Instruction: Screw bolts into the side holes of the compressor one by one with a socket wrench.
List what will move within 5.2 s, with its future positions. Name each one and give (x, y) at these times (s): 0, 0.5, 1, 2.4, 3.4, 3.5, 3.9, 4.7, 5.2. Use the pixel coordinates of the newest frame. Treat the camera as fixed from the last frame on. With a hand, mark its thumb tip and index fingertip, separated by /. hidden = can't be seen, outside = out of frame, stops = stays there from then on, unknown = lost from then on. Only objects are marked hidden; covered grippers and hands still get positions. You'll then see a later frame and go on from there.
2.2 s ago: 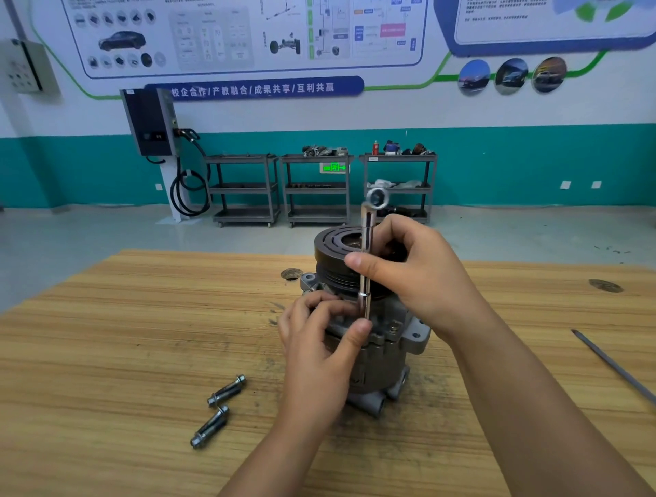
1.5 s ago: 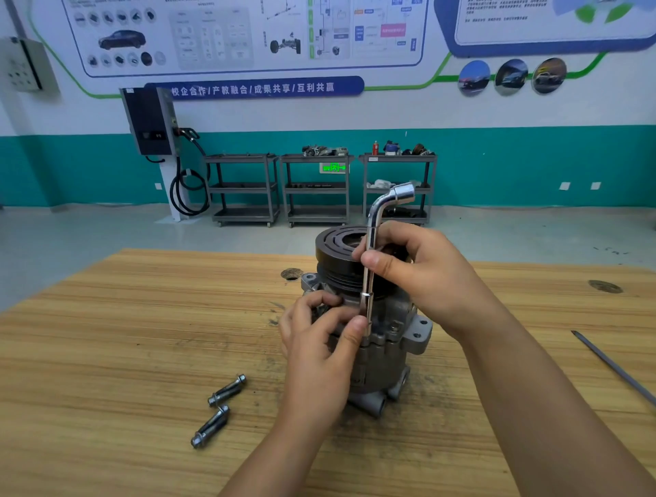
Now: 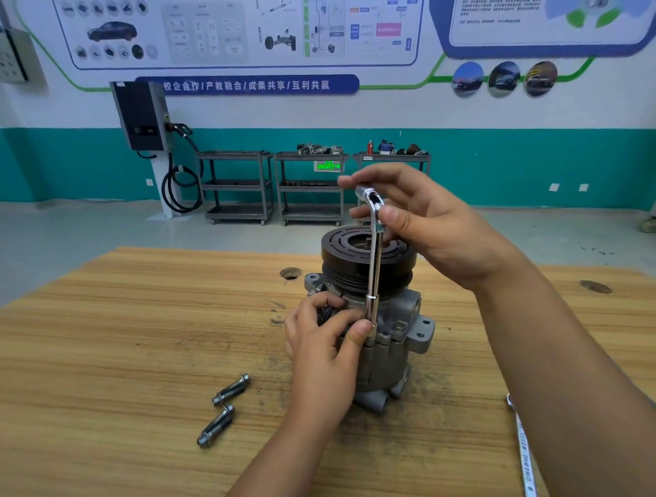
L-shaped chrome socket wrench: (375, 261) (379, 262) (376, 266) (409, 257) (403, 296) (405, 277) (408, 268) (460, 237) (426, 258)
left hand: (370, 318)/(379, 324) (397, 344)/(351, 291) (397, 356)/(336, 293) (402, 356)/(334, 289) (401, 357)/(335, 291) (400, 357)/(336, 292) (402, 359)/(336, 295) (379, 359)/(319, 273) (374, 355)/(309, 271)
right hand: (374, 209)/(353, 176) (372, 214)/(394, 194) (352, 202)/(400, 224) (427, 183)/(397, 209) (403, 180)/(395, 184) (396, 187)/(379, 186) (393, 180)/(398, 198) (453, 140)/(457, 153) (423, 173)/(423, 192)

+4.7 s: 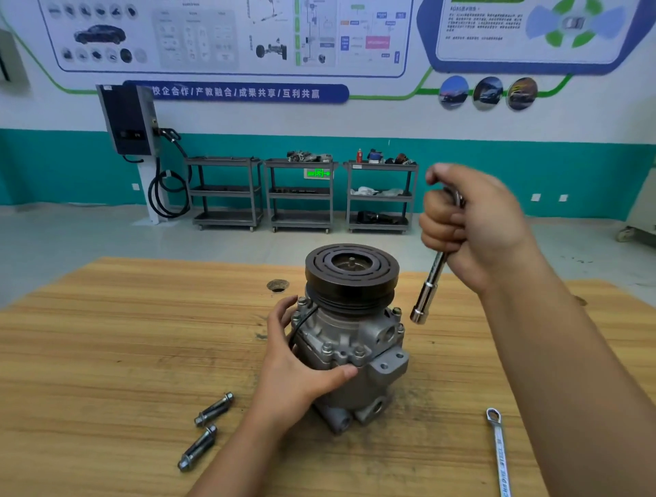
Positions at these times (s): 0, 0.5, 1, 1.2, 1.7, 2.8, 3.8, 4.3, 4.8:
gray metal compressor with black pulley: (351, 336) (349, 332) (349, 332) (349, 333) (350, 333) (349, 331) (350, 326) (351, 327) (363, 331)
L-shaped chrome socket wrench: (439, 261) (408, 279) (403, 271) (404, 282) (405, 279) (399, 282) (408, 277) (403, 278) (463, 261)
left hand: (362, 379)/(304, 293) (357, 376)/(294, 290) (376, 377)/(292, 293) (383, 379)/(298, 293) (403, 380)/(302, 296) (383, 378)/(311, 296) (397, 364)/(298, 296) (370, 365)/(307, 292) (355, 376)/(316, 285)
right hand: (432, 169)/(435, 182) (405, 197)/(405, 215) (408, 210)/(419, 227) (402, 231)/(412, 258) (396, 225)/(408, 267) (388, 204)/(382, 216) (421, 193)/(410, 212) (415, 196)/(401, 217) (517, 171)/(483, 188)

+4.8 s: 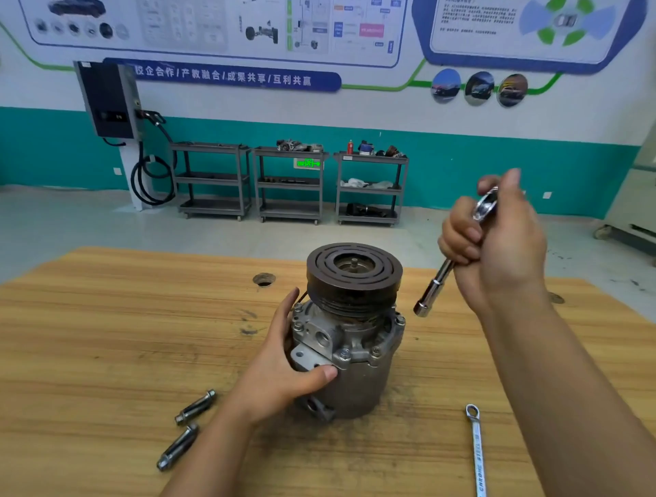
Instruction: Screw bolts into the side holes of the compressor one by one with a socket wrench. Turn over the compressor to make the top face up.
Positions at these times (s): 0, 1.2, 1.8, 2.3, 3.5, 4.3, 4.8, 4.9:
gray metal compressor with black pulley: (348, 331) (353, 329) (353, 329) (353, 329) (354, 331) (353, 332) (357, 343) (366, 350)
L-shaped chrome socket wrench: (449, 263) (412, 280) (426, 265) (418, 271) (459, 410) (486, 446) stops
left hand: (339, 376)/(302, 283) (339, 353)/(290, 293) (359, 380)/(293, 290) (356, 376)/(289, 290) (359, 378)/(292, 294) (349, 382)/(308, 307) (348, 399)/(317, 322) (354, 408)/(322, 318)
right hand: (505, 176)/(472, 191) (399, 245)/(406, 237) (421, 228)/(419, 220) (419, 241)/(411, 231) (435, 358)/(448, 371) (354, 393)/(386, 320) (369, 397)/(383, 340) (376, 399)/(392, 349)

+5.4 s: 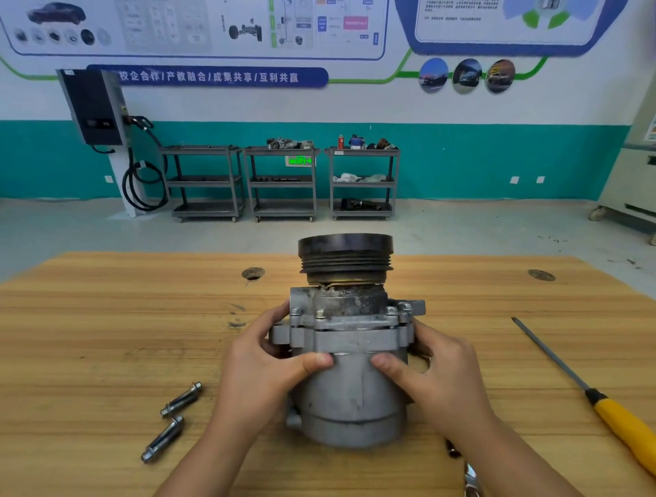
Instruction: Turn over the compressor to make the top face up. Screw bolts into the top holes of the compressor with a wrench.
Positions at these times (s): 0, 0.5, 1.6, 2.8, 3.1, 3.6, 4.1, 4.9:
gray metal compressor with black pulley: (348, 343) (345, 374) (340, 375) (348, 323) (350, 311) (343, 315) (350, 313) (348, 321)
steel bolt: (161, 445) (161, 445) (161, 445) (161, 445) (161, 445) (161, 445) (148, 449) (294, 277)
left hand: (336, 369)/(301, 303) (313, 328)/(304, 336) (294, 399)/(288, 438) (284, 264)/(277, 296) (298, 306)/(292, 328) (289, 361)/(281, 382) (170, 432)/(148, 431) (286, 271)/(296, 256)
right hand: (371, 359)/(378, 335) (375, 331)/(391, 379) (405, 380)/(424, 415) (415, 263)/(423, 314) (406, 256)/(412, 301) (409, 262)/(386, 264) (366, 325)/(390, 280) (379, 355)/(399, 307)

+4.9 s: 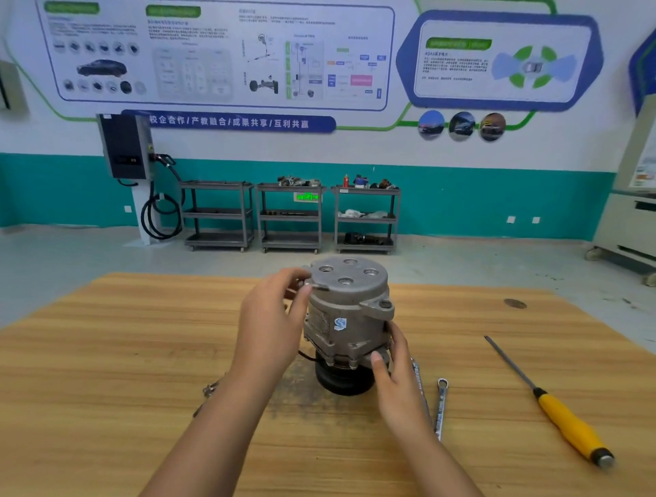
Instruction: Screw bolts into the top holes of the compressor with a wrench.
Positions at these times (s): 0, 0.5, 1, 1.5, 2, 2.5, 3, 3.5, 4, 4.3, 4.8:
double-ended ring wrench: (441, 415) (441, 415) (441, 415) (442, 401) (435, 292) (402, 224) (389, 244) (392, 250) (386, 246) (380, 246) (399, 253)
steel bolt: (314, 285) (352, 278) (354, 277) (349, 275) (350, 275) (353, 276) (361, 278) stops
left hand: (309, 281)/(316, 272) (346, 269)/(353, 257) (348, 271)/(362, 261) (347, 271)/(350, 262) (348, 276)/(348, 269) (344, 276)/(352, 269) (359, 284)/(359, 269) (363, 283)/(360, 262) (371, 272)/(364, 272) (372, 273)/(364, 271) (362, 297)/(352, 261)
right hand: (370, 349)/(385, 314) (377, 350)/(389, 314) (419, 354)/(410, 340) (436, 382)/(451, 396) (430, 278)/(420, 268) (401, 225)/(396, 230) (392, 242)/(407, 233) (397, 246)/(408, 244) (387, 244)/(398, 239) (380, 243)/(385, 239) (405, 254)/(406, 253)

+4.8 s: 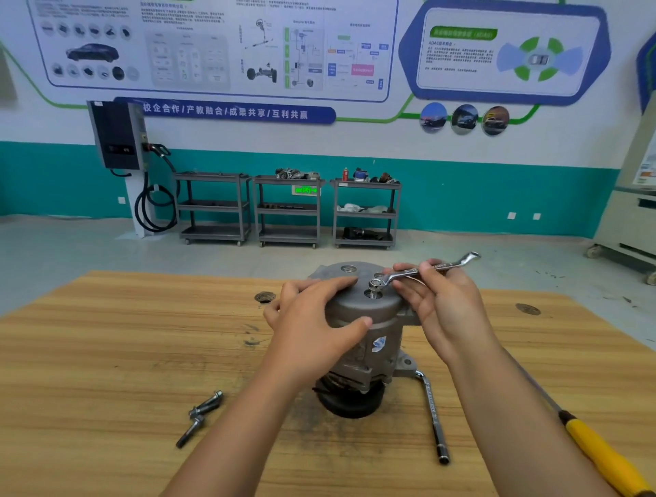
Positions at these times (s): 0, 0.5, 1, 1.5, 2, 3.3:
double-ended ring wrench: (425, 270) (452, 305) (386, 321) (327, 260) (442, 280) (373, 253)
steel bolt: (375, 290) (388, 284) (373, 286) (380, 286) (386, 287) hidden
left hand: (373, 314)/(360, 270) (361, 312)/(354, 282) (342, 304)/(333, 282) (350, 312)/(338, 281) (348, 317)/(337, 285) (391, 360)/(344, 284)
right hand: (420, 262)/(423, 261) (438, 296)/(433, 290) (384, 306)/(374, 283) (342, 260)/(350, 266) (403, 263)/(407, 262) (372, 255)/(374, 271)

